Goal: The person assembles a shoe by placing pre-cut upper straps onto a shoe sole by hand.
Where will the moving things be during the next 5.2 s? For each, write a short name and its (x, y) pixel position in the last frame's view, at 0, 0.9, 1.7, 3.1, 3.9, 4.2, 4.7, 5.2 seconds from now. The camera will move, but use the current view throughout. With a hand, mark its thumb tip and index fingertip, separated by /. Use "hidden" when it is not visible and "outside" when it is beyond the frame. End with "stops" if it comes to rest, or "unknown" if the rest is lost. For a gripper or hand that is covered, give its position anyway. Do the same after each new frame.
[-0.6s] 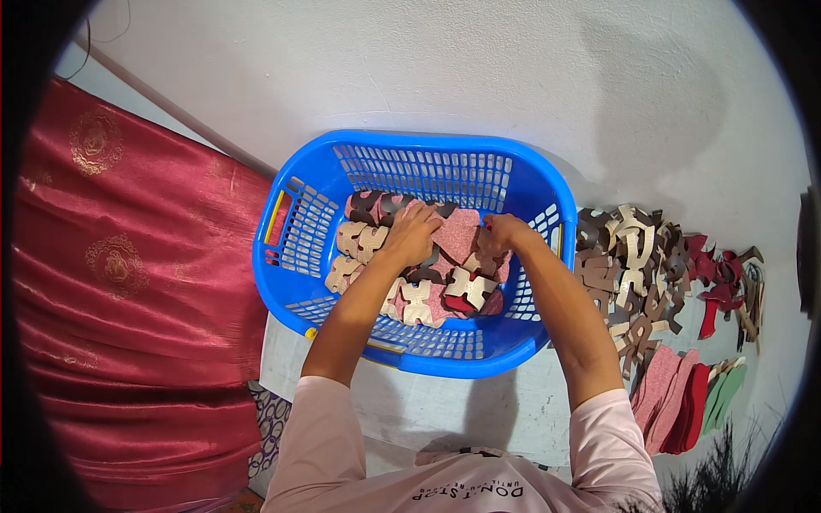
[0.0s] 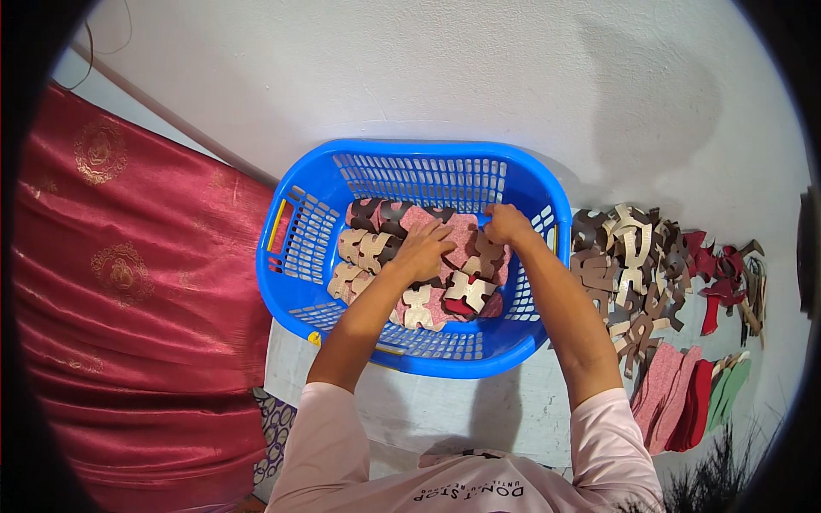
red shoe sole: hidden hidden (704, 406) (645, 414) (580, 398) (585, 400) stops
left hand: (437, 255)/(453, 244) (437, 258)/(452, 243) (523, 415)/(530, 406) (641, 386)/(639, 378) (573, 378)/(569, 372) (575, 386)/(568, 376) stops
right hand: (491, 228)/(489, 214) (490, 221)/(487, 210) (636, 414)/(635, 409) (645, 450)/(657, 426) (681, 323)/(680, 316) (675, 276)/(674, 270) (654, 247)/(654, 232) (652, 254)/(655, 237)

